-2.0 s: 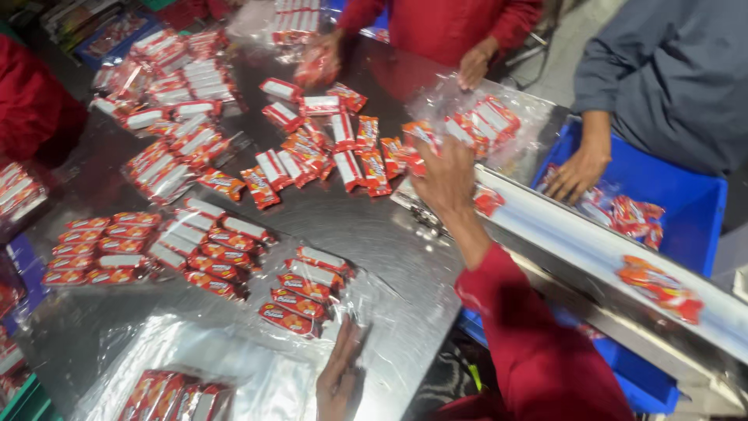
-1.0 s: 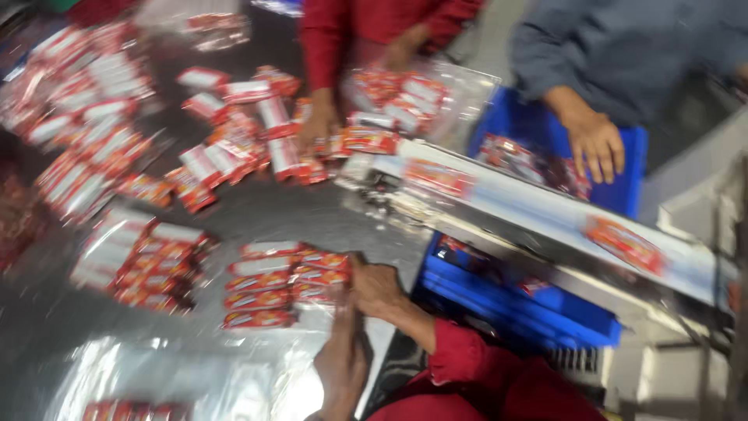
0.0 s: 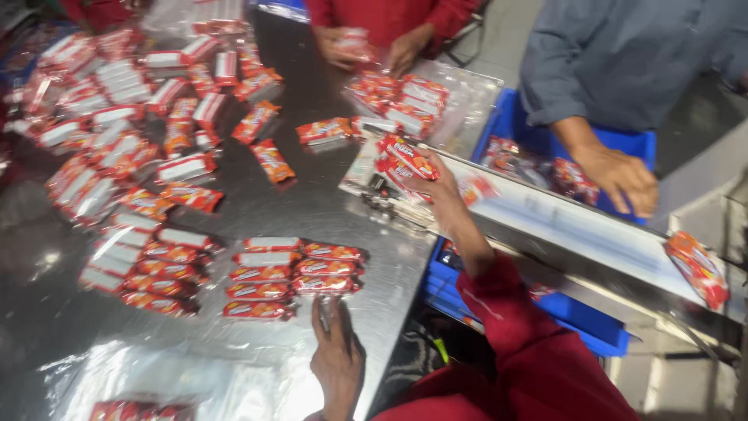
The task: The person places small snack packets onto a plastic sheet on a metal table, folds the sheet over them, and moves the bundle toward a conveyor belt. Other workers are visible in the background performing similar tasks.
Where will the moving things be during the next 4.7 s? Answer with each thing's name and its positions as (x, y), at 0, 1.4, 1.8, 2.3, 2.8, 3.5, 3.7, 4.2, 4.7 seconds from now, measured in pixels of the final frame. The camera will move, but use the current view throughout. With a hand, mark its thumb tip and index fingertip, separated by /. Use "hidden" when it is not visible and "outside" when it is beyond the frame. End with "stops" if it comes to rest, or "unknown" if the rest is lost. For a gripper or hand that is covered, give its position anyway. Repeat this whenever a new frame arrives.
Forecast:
clear plastic bag of snack packets: (286, 281) (164, 263) stops
clear plastic bag: hidden hidden hidden hidden (246, 359) (244, 344) (241, 345) (228, 345) (264, 321)
bunch of orange snack packets: hidden hidden (430, 167) (451, 167) (352, 253) (289, 320) (269, 347) (268, 331) (307, 332)
left hand: (347, 331)/(333, 297) (285, 386)/(269, 377) (249, 371)/(242, 361) (253, 369)/(249, 360) (312, 368)/(300, 369) (296, 352)/(298, 348) (276, 357)/(272, 347) (272, 367)/(264, 351) (299, 373)/(267, 335)
right hand: (410, 186)/(416, 154) (325, 295)/(304, 264) (440, 198)/(439, 162) (454, 191)/(459, 159) (378, 267)/(370, 230) (314, 350)/(302, 274) (297, 373)/(289, 305) (292, 351)/(286, 293) (321, 335)/(303, 303)

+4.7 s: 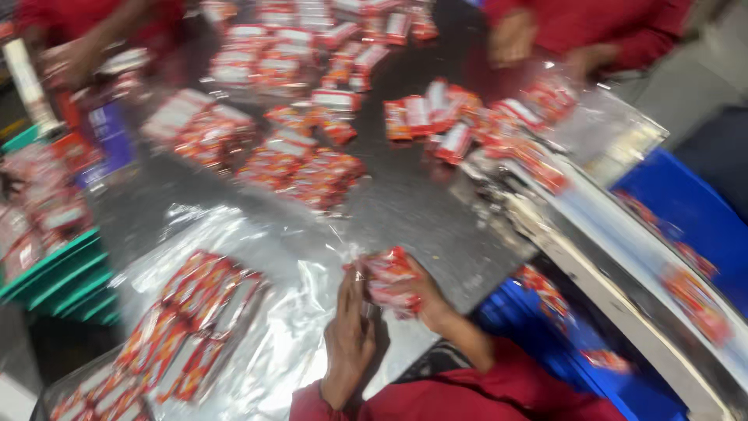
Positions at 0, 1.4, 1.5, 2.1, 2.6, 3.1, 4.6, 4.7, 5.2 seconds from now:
clear plastic bag: (356, 257) (446, 224) (446, 226) (435, 238) (380, 240) (382, 239) (374, 234) (373, 231) (397, 235)
bunch of orange snack packets: (392, 281) (463, 230) (463, 230) (412, 233) (378, 230) stops
bunch of orange snack packets: hidden (555, 168) (526, 218) (438, 207) (403, 201) stops
bunch of orange snack packets: hidden hidden hidden hidden (572, 191) (556, 181) (447, 292) (512, 234) (490, 188)
left hand: (368, 314)/(357, 269) (440, 292)/(450, 268) (439, 290)/(445, 265) (461, 319)/(481, 281) (400, 283)/(399, 253) (409, 299)/(399, 248) (400, 284)/(395, 246) (404, 289)/(391, 245) (412, 295)/(412, 262)
right hand: (397, 291)/(386, 259) (535, 204)/(548, 168) (516, 245)/(516, 213) (428, 265)/(430, 241) (538, 203)/(556, 170) (580, 176)/(550, 163) (465, 309)/(455, 291) (502, 260)/(509, 239) (492, 228)/(499, 175)

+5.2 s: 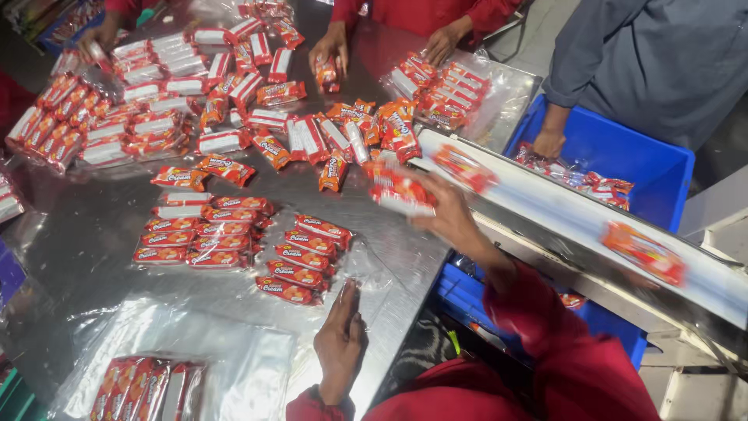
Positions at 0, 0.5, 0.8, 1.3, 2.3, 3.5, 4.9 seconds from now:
clear plastic bag: (321, 263) (320, 264) (311, 270) (309, 271) (319, 259) (60, 218) (60, 218)
bunch of orange snack packets: (400, 189) (380, 128) (370, 272) (347, 267) (353, 256) hidden hidden
left hand: (355, 317)/(347, 284) (355, 331)/(335, 282) (352, 334)/(330, 285) (372, 325)/(364, 297) (359, 323)/(329, 282) (300, 368)/(293, 360) (316, 349)/(310, 347)
right hand: (413, 228)/(402, 177) (389, 153)/(388, 108) (391, 271)/(364, 234) (374, 289)/(379, 250) (387, 302)/(393, 279) (348, 273)/(325, 248) (396, 160)/(397, 120)

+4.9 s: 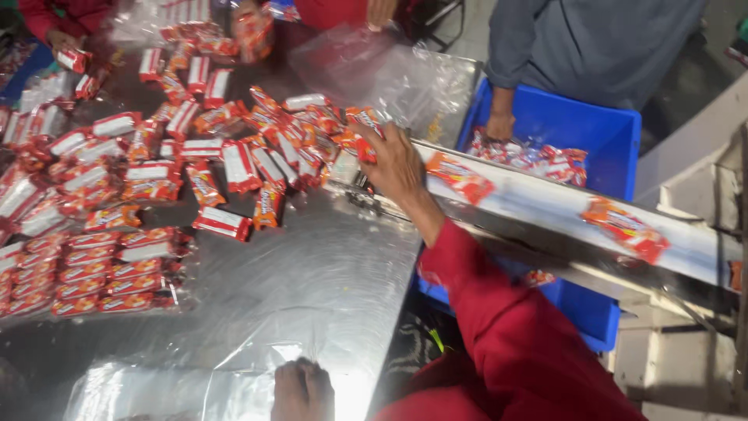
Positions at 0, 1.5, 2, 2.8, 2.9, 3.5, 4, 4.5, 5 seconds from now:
clear plastic bag: (275, 357) (271, 312) (310, 259) (329, 243) (328, 246) (321, 252) (322, 264) (292, 278) (254, 300)
bunch of orange snack packets: (360, 134) (326, 304) (325, 267) (328, 240) stops
orange snack packet: hidden hidden hidden (361, 280) (355, 277) (345, 276) (334, 284) (239, 320) (239, 320)
bunch of orange snack packets: hidden hidden hidden hidden hidden hidden hidden (463, 201) (428, 164)
left hand: (314, 369)/(308, 367) (321, 344)/(297, 310) (351, 309)/(344, 297) (349, 307)/(334, 278) (350, 305)/(332, 279) (353, 321)/(338, 290) (359, 327)/(338, 291) (344, 338)/(340, 290) (322, 337)/(312, 292)
right hand: (367, 167)/(362, 127) (341, 328)/(329, 289) (353, 284)/(358, 256) (365, 284)/(362, 258) (356, 289)/(366, 265) (395, 264)/(392, 247) (366, 321)/(358, 294) (403, 267)/(386, 245) (420, 190)/(429, 161)

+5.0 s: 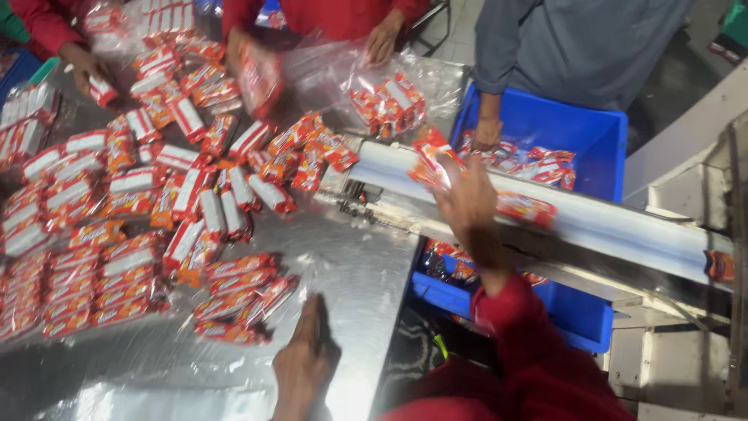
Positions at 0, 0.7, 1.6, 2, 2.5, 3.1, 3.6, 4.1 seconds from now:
clear plastic bag: (257, 298) (257, 299) (269, 300) (286, 275) (288, 274) (284, 271) (276, 299) (321, 272)
bunch of orange snack packets: (237, 284) (237, 284) (242, 294) (264, 272) stops
bunch of orange snack packets: (435, 161) (369, 229) (366, 231) (366, 231) (366, 231) (349, 212) (342, 271) (369, 277)
bunch of orange snack packets: hidden hidden hidden (571, 203) (386, 126) hidden hidden hidden
left hand: (325, 335)/(315, 290) (327, 342)/(290, 296) (354, 355)/(350, 306) (324, 320)/(309, 277) (334, 325)/(325, 286) (336, 335)/(317, 292) (316, 353)/(289, 314) (370, 335)/(372, 288)
right hand: (426, 187)/(435, 158) (375, 273)/(362, 251) (307, 320)/(295, 306) (377, 288)/(370, 280) (385, 169)/(383, 144) (358, 233)/(350, 210) (358, 299)/(344, 256) (381, 284)/(380, 258)

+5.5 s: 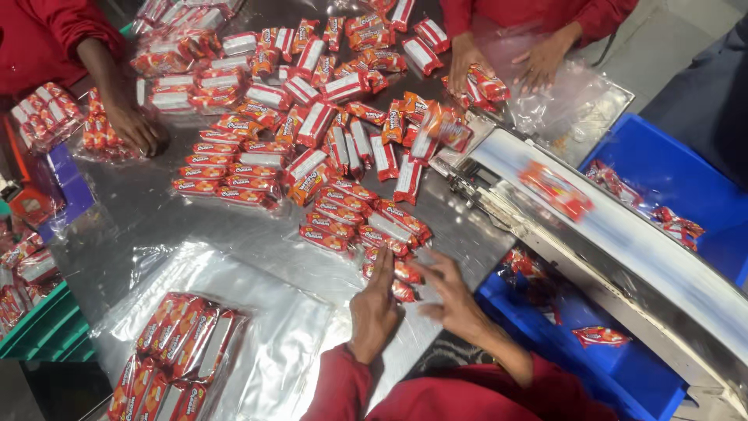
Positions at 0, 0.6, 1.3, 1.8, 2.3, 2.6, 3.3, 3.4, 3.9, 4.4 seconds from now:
clear plastic bag: (362, 232) (235, 192) (182, 210) stops
bunch of orange snack packets: hidden hidden (510, 158) (440, 145) (462, 121) (470, 129) (378, 273) (387, 298) (375, 268) (407, 260)
clear plastic bag: hidden hidden hidden hidden (315, 314) (316, 306) (321, 271) (319, 268) (367, 267) (393, 258)
left hand: (398, 298)/(398, 248) (357, 331)/(350, 320) (339, 329)/(320, 319) (356, 336)/(343, 326) (350, 329)/(347, 326) (363, 328)/(353, 328) (328, 304)/(335, 299) (343, 302)/(340, 287) (396, 334)/(398, 290) (393, 316)/(399, 290)
right hand: (413, 294)/(413, 247) (335, 275)/(316, 233) (515, 193)/(521, 168) (450, 164)/(451, 141) (475, 151)/(473, 112) (480, 161)/(491, 118) (389, 306)/(392, 259) (403, 309)/(394, 275) (392, 285)/(391, 253) (426, 286)/(435, 271)

